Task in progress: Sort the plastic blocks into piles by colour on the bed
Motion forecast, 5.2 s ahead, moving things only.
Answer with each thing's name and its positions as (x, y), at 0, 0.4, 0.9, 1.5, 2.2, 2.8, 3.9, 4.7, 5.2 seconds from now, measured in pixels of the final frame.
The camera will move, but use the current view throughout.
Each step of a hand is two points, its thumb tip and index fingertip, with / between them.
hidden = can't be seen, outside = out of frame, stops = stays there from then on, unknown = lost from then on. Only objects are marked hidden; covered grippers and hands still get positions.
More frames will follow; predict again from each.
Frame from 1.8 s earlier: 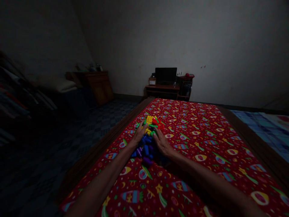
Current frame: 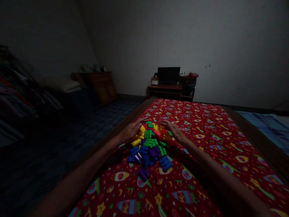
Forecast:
pile of mixed-colour plastic blocks: (149, 145) (150, 146) (150, 143) (148, 138) (150, 138) (150, 133) stops
left hand: (143, 125)/(148, 119) (151, 149)/(146, 131) (151, 183)/(154, 156) (141, 149)/(135, 133) (139, 127)/(140, 122) (164, 141)/(167, 132) (153, 146)/(154, 134) unknown
right hand: (167, 122)/(159, 121) (158, 136)/(156, 129) (161, 177)/(159, 150) (161, 159)/(160, 141) (167, 135)/(163, 129) (168, 127)/(165, 124) (162, 147)/(159, 134) (181, 139)/(176, 136) (177, 130)/(173, 128)

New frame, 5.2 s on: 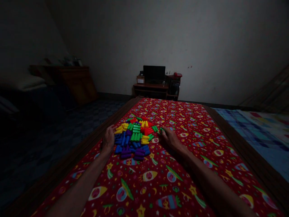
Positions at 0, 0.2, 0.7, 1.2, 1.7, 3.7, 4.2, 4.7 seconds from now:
green plastic block: (162, 130) (173, 130) (192, 128) (203, 129) (213, 130) hidden hidden hidden
left hand: (110, 127)/(114, 126) (111, 127)/(114, 126) (111, 128)/(114, 126) (113, 127)/(114, 127) (113, 129)/(114, 126) (116, 129)/(119, 125) (134, 125)/(135, 122) unknown
right hand: (162, 131)/(158, 129) (173, 128)/(171, 129) (190, 130)/(190, 130) unknown

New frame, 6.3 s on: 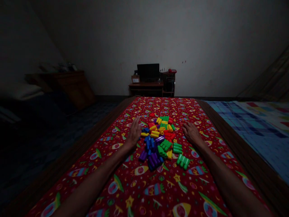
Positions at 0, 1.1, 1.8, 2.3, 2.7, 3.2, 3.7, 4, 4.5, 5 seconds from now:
pile of mixed-colour plastic blocks: (159, 142) hidden (165, 144) (163, 144) (162, 136) (164, 136) (162, 136) stops
green plastic block: (165, 119) hidden (179, 124) (179, 124) (179, 124) (179, 124) (178, 121) (202, 120) stops
right hand: (183, 127)/(183, 125) (184, 128)/(183, 125) (184, 127)/(183, 125) (184, 127)/(183, 125) (184, 127)/(183, 125) (185, 126)/(183, 122) (180, 123)/(179, 125) (203, 121)/(202, 124) (178, 129)/(176, 125) (177, 128)/(178, 127)

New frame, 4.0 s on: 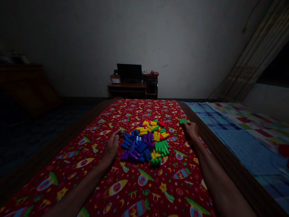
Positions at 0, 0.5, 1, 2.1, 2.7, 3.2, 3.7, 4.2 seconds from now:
green plastic block: (163, 131) (162, 130) (162, 130) (188, 128) stops
green plastic block: (155, 128) (155, 128) (155, 128) (155, 129) (183, 122) (183, 125) hidden hidden
green plastic block: (158, 146) (158, 146) (158, 146) (158, 146) (158, 146) (156, 149) (182, 123) (180, 124)
left hand: (118, 135)/(121, 130) (119, 137)/(124, 134) (120, 138)/(125, 135) stops
right hand: (184, 122)/(183, 125) (162, 132)/(160, 128) (161, 131)/(162, 130) (159, 133)/(153, 130) (183, 119)/(182, 118) (157, 151)/(158, 147) (183, 120)/(183, 122) unknown

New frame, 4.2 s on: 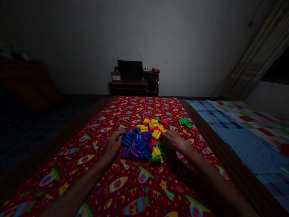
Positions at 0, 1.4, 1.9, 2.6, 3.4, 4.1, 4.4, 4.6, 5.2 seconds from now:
green plastic block: (163, 149) (139, 142) (158, 124) (184, 122) hidden hidden hidden hidden hidden
small green plastic block: hidden hidden hidden (159, 144) (164, 131) (184, 133) stops
green plastic block: hidden hidden hidden hidden hidden hidden (152, 140) (156, 136) (189, 123)
left hand: (122, 136)/(127, 134) (140, 144)/(138, 145) (139, 144)/(141, 145) (135, 141)/(140, 143) (136, 142)/(141, 144) stops

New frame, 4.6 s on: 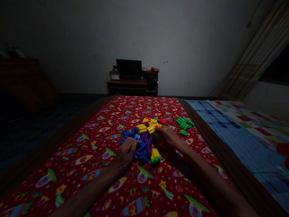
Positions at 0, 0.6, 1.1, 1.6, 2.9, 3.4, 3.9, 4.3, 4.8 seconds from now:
green plastic block: (155, 136) (189, 123) hidden hidden hidden hidden hidden hidden hidden
green plastic block: (156, 160) (156, 160) (159, 159) (159, 163) (178, 123) (190, 126) hidden hidden hidden
small green plastic block: (156, 119) (156, 119) (156, 119) (156, 119) (156, 119) (156, 119) (156, 118) (170, 117) hidden
left hand: (136, 143)/(141, 145) (137, 143)/(142, 145) (154, 169)/(159, 160) (152, 166)/(159, 165) (139, 145)/(140, 139) (138, 146)/(141, 139) stops
right hand: (157, 135)/(154, 135) (190, 117)/(188, 116) (182, 134)/(179, 133) (184, 134)/(182, 132) (176, 124)/(178, 127) (191, 120)/(189, 120) (157, 121)/(155, 120) (173, 118)/(171, 120) (172, 118)/(170, 120)

